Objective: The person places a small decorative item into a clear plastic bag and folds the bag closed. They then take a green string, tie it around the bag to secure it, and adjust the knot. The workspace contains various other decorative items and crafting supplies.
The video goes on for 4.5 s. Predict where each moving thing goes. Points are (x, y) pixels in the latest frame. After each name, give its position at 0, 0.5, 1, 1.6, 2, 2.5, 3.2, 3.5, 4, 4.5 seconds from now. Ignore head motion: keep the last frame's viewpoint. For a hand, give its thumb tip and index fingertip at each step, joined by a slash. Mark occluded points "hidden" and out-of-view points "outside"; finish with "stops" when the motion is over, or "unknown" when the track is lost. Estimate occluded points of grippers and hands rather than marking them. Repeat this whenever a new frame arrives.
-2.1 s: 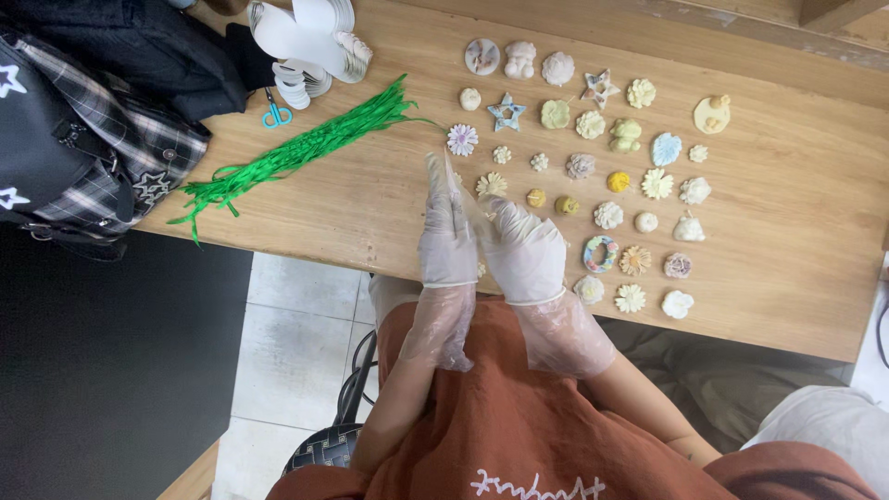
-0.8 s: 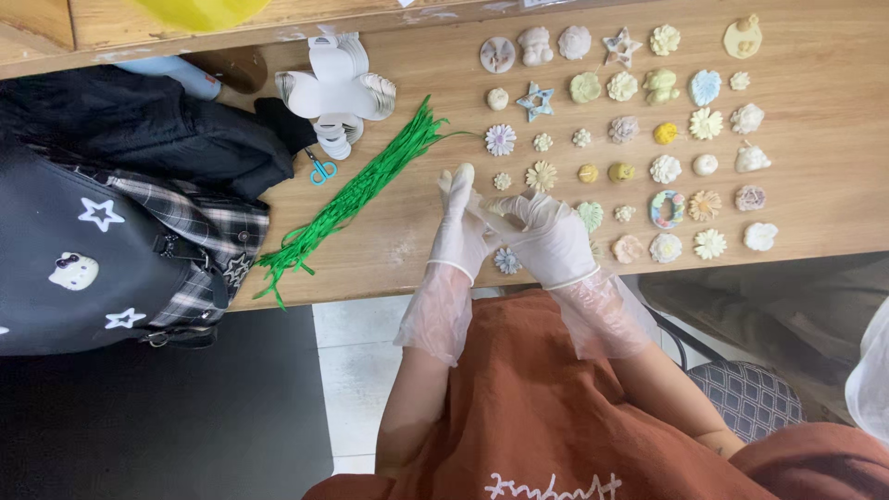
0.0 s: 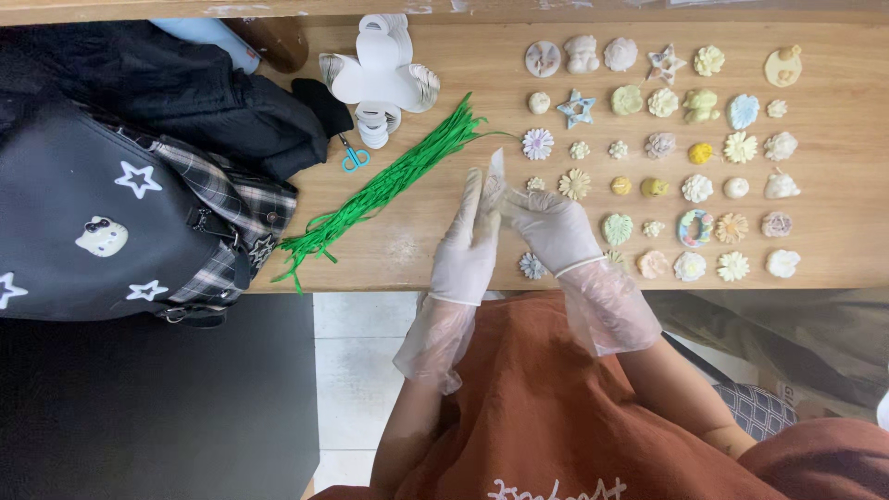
small clear plastic bag with printed back: (493, 187) (480, 163) (466, 161) (462, 171) (459, 179) (439, 175) (447, 171) (478, 184) (526, 220) (533, 252)
left hand: (497, 222)/(476, 176) (473, 187)/(447, 132) (470, 184)/(462, 130) (470, 189)/(434, 138) (457, 195)/(414, 146) (439, 201)/(402, 156) (455, 206)/(444, 168) (467, 214)/(446, 148) (506, 242)/(492, 184) (523, 278)/(500, 228)
right hand: (505, 217)/(500, 197) (477, 202)/(489, 193) (484, 183)/(503, 152) (492, 171)/(502, 147) (472, 191)/(494, 161) (467, 192)/(483, 183) (467, 207)/(492, 184) (500, 208)/(509, 187) (550, 228)/(574, 227) (570, 253)/(574, 244)

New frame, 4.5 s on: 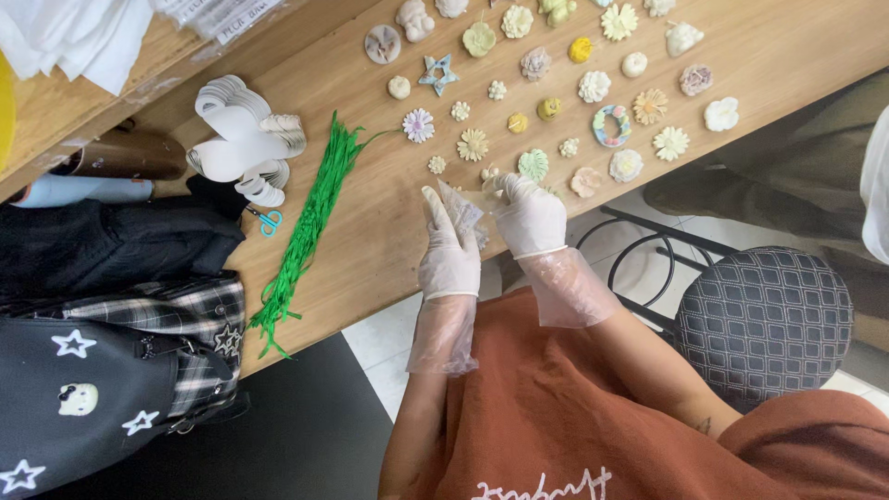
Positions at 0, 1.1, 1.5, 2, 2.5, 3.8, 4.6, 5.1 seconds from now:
small clear plastic bag with printed back: (463, 211) (397, 215) (357, 225) (367, 222) (371, 224) (355, 201) (375, 208) (383, 202)
blue-gray flower ornament: (471, 234) (471, 234) (471, 234) (467, 240) (472, 239) (363, 215) (363, 217) (365, 210)
left hand: (468, 237)/(426, 201) (356, 196)/(388, 176) (317, 212)/(353, 195) (330, 203)/(368, 190) (335, 207)/(374, 193) (294, 203)/(316, 154) (337, 201)/(370, 176) (342, 193)/(374, 164)
right hand: (494, 199)/(494, 188) (512, 167)/(526, 135) (489, 244)/(487, 214) (478, 237)/(486, 228) (473, 251)/(476, 240) (398, 225)/(386, 198) (394, 235)/(387, 183) (385, 215)/(413, 206)

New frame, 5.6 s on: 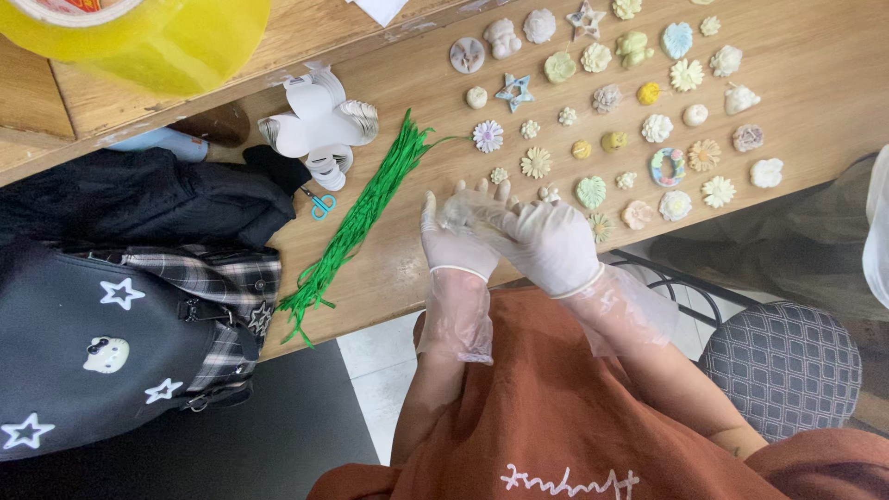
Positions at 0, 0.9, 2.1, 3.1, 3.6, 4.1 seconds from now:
small clear plastic bag with printed back: (469, 214) (469, 215) (307, 230) (299, 238) (303, 247) (320, 179)
left hand: (425, 194)/(462, 182) (413, 197)/(445, 188) (313, 264)/(295, 230) (239, 199)/(266, 169) (240, 241)/(242, 212) (298, 219)/(325, 179)
right hand: (492, 236)/(506, 220) (533, 225)/(521, 211) (336, 208)/(348, 195) (323, 197)/(323, 217) (333, 209)/(357, 196) (362, 192)/(365, 187)

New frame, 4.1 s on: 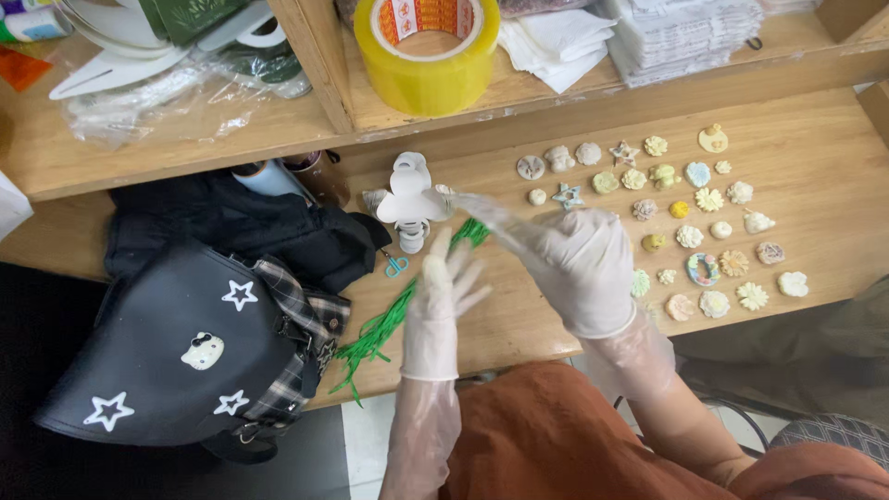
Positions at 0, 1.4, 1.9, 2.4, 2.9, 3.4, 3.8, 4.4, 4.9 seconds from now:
small clear plastic bag with printed back: (486, 217) (501, 306) (527, 279) (577, 302) (586, 294) (566, 272) (493, 356) (483, 322) (481, 325)
blue-gray flower ornament: hidden (510, 315) (535, 288) (581, 312) (590, 301) (571, 281) (498, 357) (487, 325) (481, 329)
white and green petal-fold paper gift box: (411, 203) (411, 203) (411, 203) (428, 213) (412, 196) (455, 309) (482, 314) (479, 323) (477, 320)
left hand: (431, 257)/(445, 236) (484, 323)/(489, 316) (465, 281)/(473, 283) (432, 230)/(422, 232) (407, 199)/(401, 208) (457, 344)/(460, 327) (494, 375)/(490, 365) (504, 365)/(494, 362) (496, 369)/(495, 351)
right hand: (513, 232)/(526, 225) (522, 291)/(532, 300) (552, 267)/(553, 281) (606, 287)/(600, 294) (615, 279)/(610, 285) (592, 260)/(589, 275) (507, 334)/(502, 339) (495, 309)/(496, 304) (501, 309)/(497, 302)

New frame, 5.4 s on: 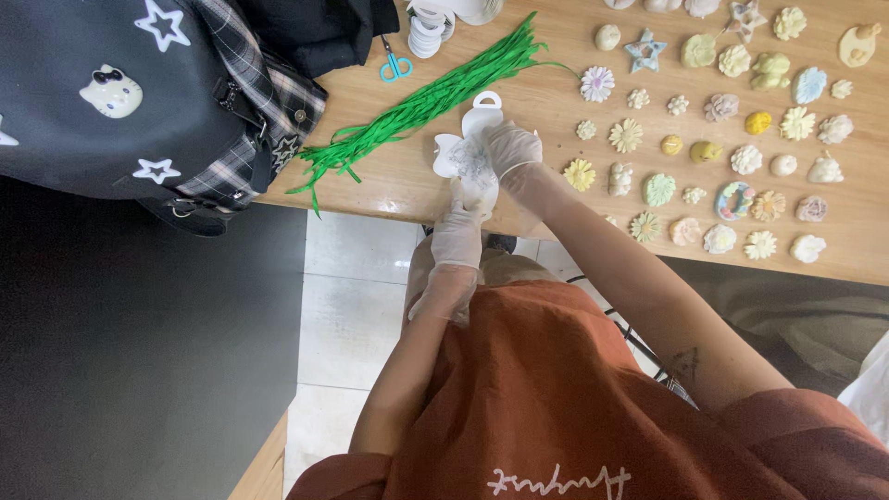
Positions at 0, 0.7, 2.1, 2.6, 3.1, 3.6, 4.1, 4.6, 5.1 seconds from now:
left hand: (478, 219)/(479, 204) (469, 230)/(442, 203) (450, 171)/(437, 172) (451, 168)/(437, 165) (477, 174)/(460, 158) (473, 172)/(443, 143) (459, 163)/(442, 158) (457, 158)/(438, 145) (490, 194)/(472, 146)
right hand: (499, 143)/(498, 140) (513, 121)/(530, 97) (503, 162)/(516, 168) (497, 163)/(521, 152) (499, 153)/(511, 149) (497, 148)/(519, 141) (502, 156)/(515, 150) (498, 162)/(513, 155) (496, 163)/(512, 159)

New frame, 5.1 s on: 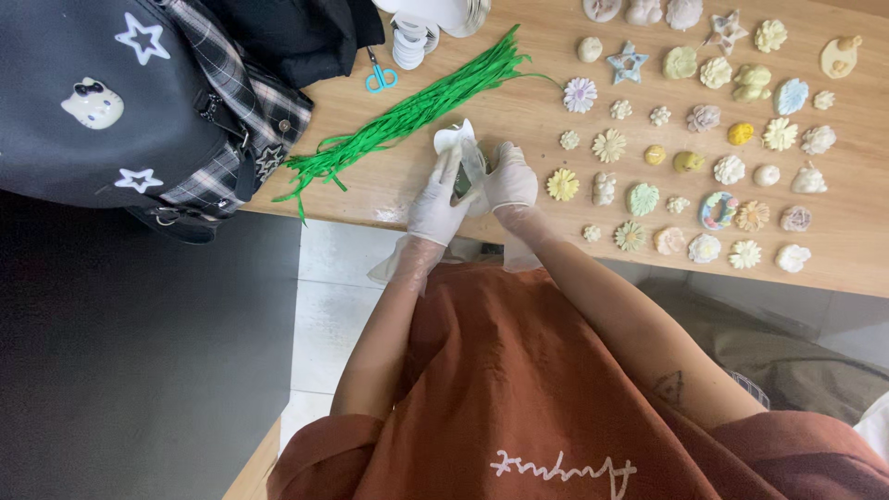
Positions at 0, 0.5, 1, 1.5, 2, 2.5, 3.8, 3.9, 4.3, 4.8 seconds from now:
white and green petal-fold paper gift box: (463, 167) (461, 165) (456, 161) (475, 165) (477, 167) (476, 167) (480, 165) stops
left hand: (474, 194)/(453, 146) (477, 184)/(456, 141) (472, 184)/(456, 139) (464, 163)/(472, 171) (466, 180)/(472, 174) (471, 179)/(474, 171) (465, 189)/(448, 141) (465, 187)/(456, 141) (468, 186)/(461, 140) (477, 179)/(472, 164)
right hand: (481, 162)/(497, 158) (479, 187)/(486, 162) (469, 172)/(471, 165) (510, 169)/(525, 156) (476, 181)/(499, 144) (483, 181)/(478, 149) (491, 174)/(479, 156) stops

